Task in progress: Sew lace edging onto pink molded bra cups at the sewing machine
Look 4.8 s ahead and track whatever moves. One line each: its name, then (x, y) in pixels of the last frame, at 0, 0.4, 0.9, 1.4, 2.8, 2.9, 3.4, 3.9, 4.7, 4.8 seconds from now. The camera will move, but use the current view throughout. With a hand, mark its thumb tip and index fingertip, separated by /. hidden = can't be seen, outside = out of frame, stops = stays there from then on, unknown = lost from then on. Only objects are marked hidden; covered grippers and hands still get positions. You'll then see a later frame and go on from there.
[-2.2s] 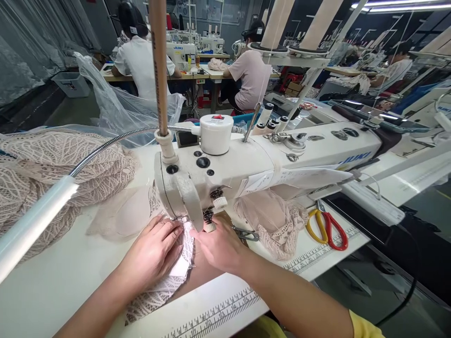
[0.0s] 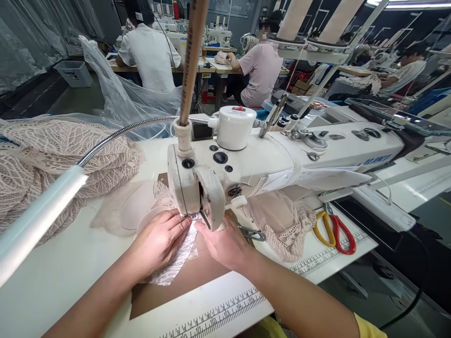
pink bra cup with lace: (171, 244) (170, 239) (162, 227) (161, 221) (159, 216) (159, 216) (154, 214) (153, 211) (149, 213) (147, 226)
left hand: (185, 232)/(189, 233) (183, 233)/(184, 229) (182, 246)/(193, 232) (181, 238)/(196, 227) (187, 237)/(185, 233) (187, 237)/(185, 233) (186, 239)/(187, 236) (183, 233)/(192, 233) (184, 240)/(178, 230) (182, 242)/(176, 234)
right hand: (207, 230)/(197, 228) (206, 226)/(195, 223) (207, 233)/(196, 232) (209, 232)/(195, 222) (211, 247)/(197, 244) (212, 248)/(200, 246) (213, 248)/(203, 248) (212, 235)/(196, 226) (211, 232)/(202, 231) (211, 230)/(204, 231)

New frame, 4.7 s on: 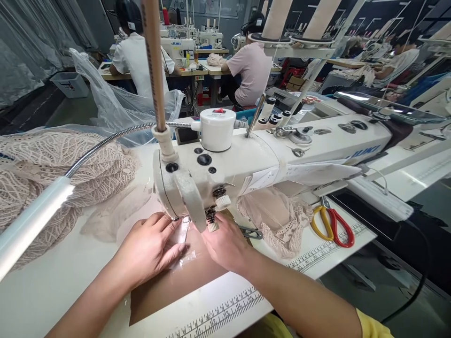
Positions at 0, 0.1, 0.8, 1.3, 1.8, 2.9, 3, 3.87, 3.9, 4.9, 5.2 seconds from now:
pink bra cup with lace: (144, 218) (144, 230) (145, 236) (143, 232) (142, 222) (142, 209) (138, 210) (170, 287) (169, 288) (174, 305) (175, 313)
metal thread snips: (249, 233) (249, 233) (249, 233) (249, 233) (249, 233) hidden hidden (210, 240) (206, 242) (195, 250) (192, 254)
left hand: (181, 242)/(175, 233) (179, 245)/(173, 238) (188, 246)/(193, 231) (186, 243)/(190, 231) (180, 234)/(187, 231) (169, 225)/(171, 215) (162, 226)/(168, 220) (173, 251)/(173, 243) (173, 252)/(173, 247) (180, 262)/(175, 275) (186, 266)/(159, 278)
right hand: (207, 233)/(199, 233) (207, 231)/(201, 232) (206, 240)/(202, 243) (209, 252)/(203, 251) (208, 244)/(198, 240) (226, 238)/(220, 234) (239, 240)/(230, 234) (216, 245)/(204, 231) (212, 247)/(199, 234) (189, 258)/(184, 255) (185, 259)/(185, 260)

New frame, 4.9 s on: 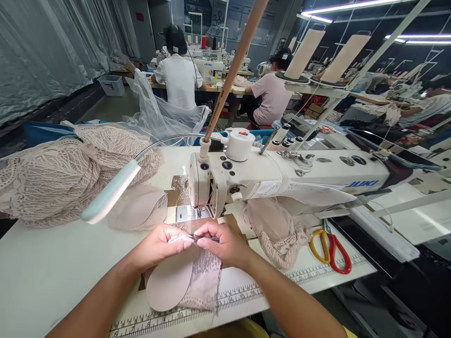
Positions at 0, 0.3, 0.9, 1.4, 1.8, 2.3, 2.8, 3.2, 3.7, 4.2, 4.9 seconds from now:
pink bra cup with lace: (182, 275) (182, 281) (187, 280) (193, 279) (192, 272) (196, 272) (192, 281) (185, 284) (185, 282) (185, 286) (189, 286)
pink bra cup with lace: (140, 208) (140, 208) (140, 208) (140, 208) (140, 208) (140, 208) (140, 208) (140, 208) (140, 208) (140, 208) (155, 217)
metal thread snips: (203, 238) (201, 241) (206, 237) (206, 236) (208, 229) (211, 231) (210, 232) (208, 241) (209, 225) (203, 240) (191, 286)
left hand: (192, 243)/(184, 254) (195, 247)/(172, 253) (183, 241)/(184, 240) (190, 244)/(191, 244) (187, 240)/(189, 245) (188, 244)/(189, 253) (171, 250)/(162, 256) (188, 243)/(179, 247) (194, 243)/(184, 250) (196, 242)/(189, 253) (164, 211)/(163, 195)
right hand: (198, 242)/(194, 240) (195, 243)/(194, 245) (201, 243)/(201, 244) (200, 241)/(204, 249) (199, 233)/(204, 242) (204, 234)/(214, 243) (201, 239)/(199, 245) (199, 247)/(195, 239) (207, 228)/(201, 233) (195, 245)/(193, 242) (205, 278)/(201, 279)

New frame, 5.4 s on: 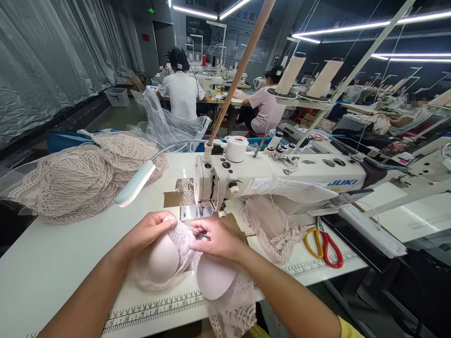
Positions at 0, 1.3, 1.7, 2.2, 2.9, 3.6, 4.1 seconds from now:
pink bra cup with lace: (164, 257) (166, 257) (171, 259) (163, 253) (171, 249) (175, 250) (177, 253)
metal thread snips: (202, 235) (197, 234) (199, 233) (194, 236) (197, 234) (192, 229) (196, 233)
left hand: (177, 219)/(173, 231) (190, 237)/(178, 250) (181, 252)/(182, 249) (177, 235)/(172, 240) (187, 236)/(182, 245) (190, 238)/(174, 246) (189, 239)/(180, 246)
right hand: (190, 245)/(189, 234) (193, 238)/(190, 237) (193, 238)/(192, 238) (184, 246)/(186, 242) (191, 240)/(188, 234) (189, 236)/(189, 231) (186, 236)/(190, 238)

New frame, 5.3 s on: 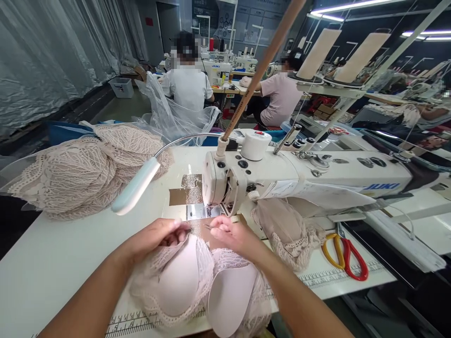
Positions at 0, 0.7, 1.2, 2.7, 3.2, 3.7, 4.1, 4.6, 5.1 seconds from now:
pink bra cup with lace: (234, 294) (212, 305) (75, 195) hidden hidden hidden hidden hidden hidden
pink bra cup with lace: (176, 282) (173, 290) (61, 215) hidden hidden hidden hidden hidden hidden
metal thread snips: (211, 226) (243, 259) (109, 201) (327, 264) (287, 256) (292, 237) (196, 275) (241, 240) (259, 239)
pink bra cup with lace: (286, 234) (286, 234) (286, 234) (312, 248) (271, 267) (223, 289) (177, 309) (170, 325) (96, 272)
pink bra cup with lace: hidden hidden hidden hidden hidden hidden (177, 247) (182, 253) (189, 255)
left hand: (185, 221)/(191, 232) (185, 264)/(178, 260) (9, 233)/(19, 231) (218, 264)/(221, 247) unknown
right hand: (212, 231)/(213, 234) (234, 257)/(233, 266) (120, 204)/(107, 197) (304, 261)/(318, 270) (283, 256)/(273, 241) (285, 242)/(271, 222) (196, 283)/(185, 281) (241, 241)/(234, 232) (221, 267)/(216, 258)

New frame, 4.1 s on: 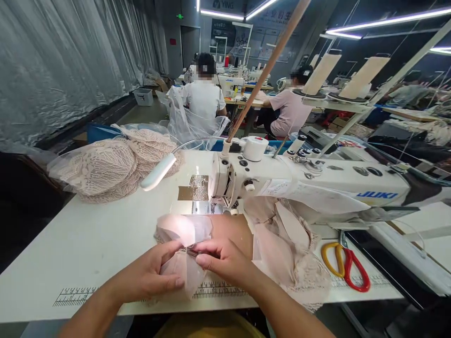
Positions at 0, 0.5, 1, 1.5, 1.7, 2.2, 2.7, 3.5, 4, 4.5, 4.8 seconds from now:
metal thread snips: (197, 252) (240, 235) (257, 236) stops
pink bra cup with lace: (180, 275) (172, 291) (118, 241) (118, 241) (137, 235) (109, 238) stops
pink bra cup with lace: (183, 230) (187, 237) (192, 239) (210, 248) (231, 254) (264, 301) (237, 252) (211, 288) (211, 297) (205, 292) (209, 266)
left hand: (186, 278)/(190, 267) (161, 296)/(179, 262) (167, 238)/(178, 221) (186, 258)/(196, 240) (161, 255)/(164, 236) (206, 237)/(206, 215) (207, 326)/(224, 285) (182, 330)/(201, 299) (205, 285)/(205, 296) (197, 260)/(198, 287) (187, 269)/(214, 265)
right hand: (197, 259)/(188, 258) (240, 237)/(234, 229) (220, 255)/(215, 248) (212, 257)/(208, 261) (245, 265)/(236, 251) (284, 286)/(275, 284) (235, 307)/(233, 310) (228, 279)/(230, 283) (214, 287)/(213, 257) (220, 284)/(220, 295) (221, 260)/(230, 282)

